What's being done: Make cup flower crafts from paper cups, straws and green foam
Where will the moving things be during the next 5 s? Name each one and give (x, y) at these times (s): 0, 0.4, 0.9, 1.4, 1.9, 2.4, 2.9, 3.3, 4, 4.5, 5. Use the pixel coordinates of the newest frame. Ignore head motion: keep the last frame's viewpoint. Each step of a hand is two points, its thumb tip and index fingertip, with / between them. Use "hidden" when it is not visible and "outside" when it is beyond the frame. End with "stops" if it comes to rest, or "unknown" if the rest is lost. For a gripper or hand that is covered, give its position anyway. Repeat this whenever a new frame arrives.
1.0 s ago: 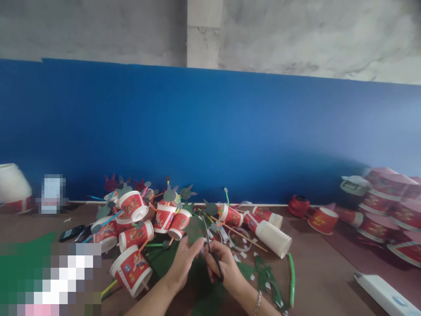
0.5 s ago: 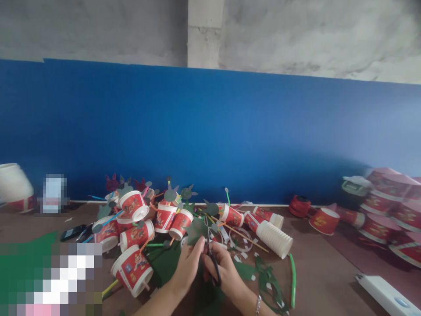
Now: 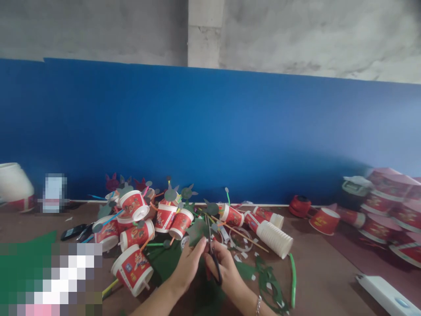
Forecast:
left hand: (206, 238)/(210, 245) (205, 238)/(206, 245) (204, 236)/(204, 245) (202, 237)/(202, 241) (200, 236)/(195, 248) (197, 233)/(193, 247) (203, 237)/(201, 244) (206, 239)/(207, 241) (206, 239)/(207, 237) (204, 239)/(205, 236) (204, 238)/(202, 246)
right hand: (201, 253)/(206, 259) (202, 252)/(207, 258) (202, 253)/(208, 257) (202, 253)/(207, 257) (201, 254)/(207, 259) (199, 256)/(206, 259) (199, 261)/(203, 258) (200, 258)/(204, 251) (200, 257)/(204, 241) stops

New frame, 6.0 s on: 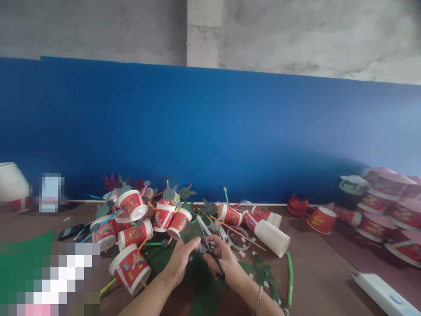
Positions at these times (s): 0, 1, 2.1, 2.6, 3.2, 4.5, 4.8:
left hand: (198, 238)/(195, 240) (201, 236)/(201, 235) (200, 237)/(199, 236) (198, 237)/(196, 236) (197, 237)/(197, 230) (197, 232)/(199, 229) (200, 234)/(203, 229)

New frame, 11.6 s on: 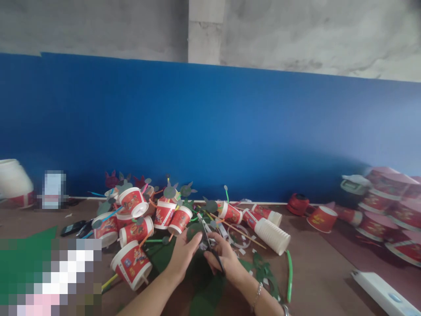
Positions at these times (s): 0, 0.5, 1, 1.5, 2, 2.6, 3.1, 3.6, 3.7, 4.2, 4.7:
left hand: (203, 232)/(198, 241) (203, 231)/(200, 239) (204, 233)/(204, 231) (204, 233)/(204, 232) (201, 230)/(199, 239) stops

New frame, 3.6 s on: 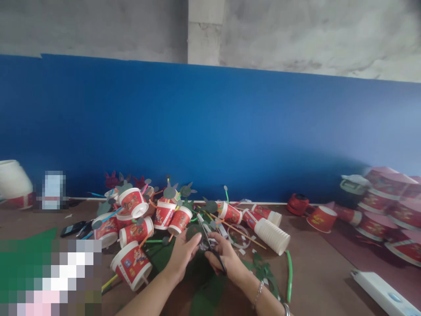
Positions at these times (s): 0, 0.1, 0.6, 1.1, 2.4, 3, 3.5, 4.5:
black-handled scissors: (210, 243) (210, 243) (209, 242) (209, 242) (225, 237) (222, 236) (222, 254) (228, 260)
small dark green foam cutout: (193, 233) (194, 233) (193, 234) (193, 235) (185, 258) hidden hidden (187, 261)
left hand: (202, 233)/(197, 240) (202, 233)/(197, 239) (203, 235)/(199, 240) (202, 236)/(198, 240) (180, 253)/(194, 249) (181, 295)/(193, 261) (193, 293)/(200, 286) (203, 311)/(205, 280)
right hand: (201, 253)/(205, 240) (201, 254)/(205, 240) (202, 254)/(204, 242) (203, 255)/(205, 245) (213, 236)/(215, 232) (211, 238)/(216, 237) (224, 266)/(224, 253) (229, 251)/(227, 248)

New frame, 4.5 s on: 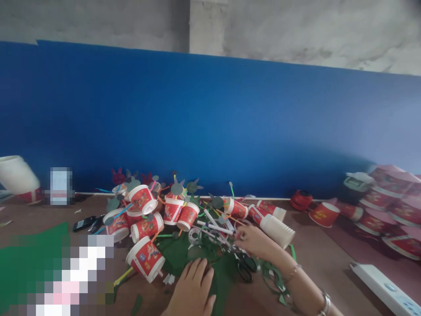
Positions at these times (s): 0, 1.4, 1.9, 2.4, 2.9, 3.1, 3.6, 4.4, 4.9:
small dark green foam cutout: (196, 254) (192, 255) (194, 256) (196, 257) (198, 258) (199, 259) stops
white marker with red end: (222, 230) (206, 220) (206, 244) (210, 244) (212, 239) (221, 239) (216, 242) stops
left hand: (213, 299)/(214, 271) (193, 253)/(188, 234) (199, 258)/(206, 251) (200, 257)/(204, 250) (187, 291)/(198, 265) (185, 294)/(195, 265) (187, 288)/(197, 265) (186, 285)/(196, 265) (184, 283)/(196, 265)
right hand: (237, 245)/(234, 242) (202, 221)/(200, 227) (195, 241)/(199, 252) (203, 232)/(204, 247) (207, 231)/(200, 237) (209, 231)/(205, 242) (203, 241)/(209, 250) (204, 244)/(209, 252) (204, 245)/(208, 253)

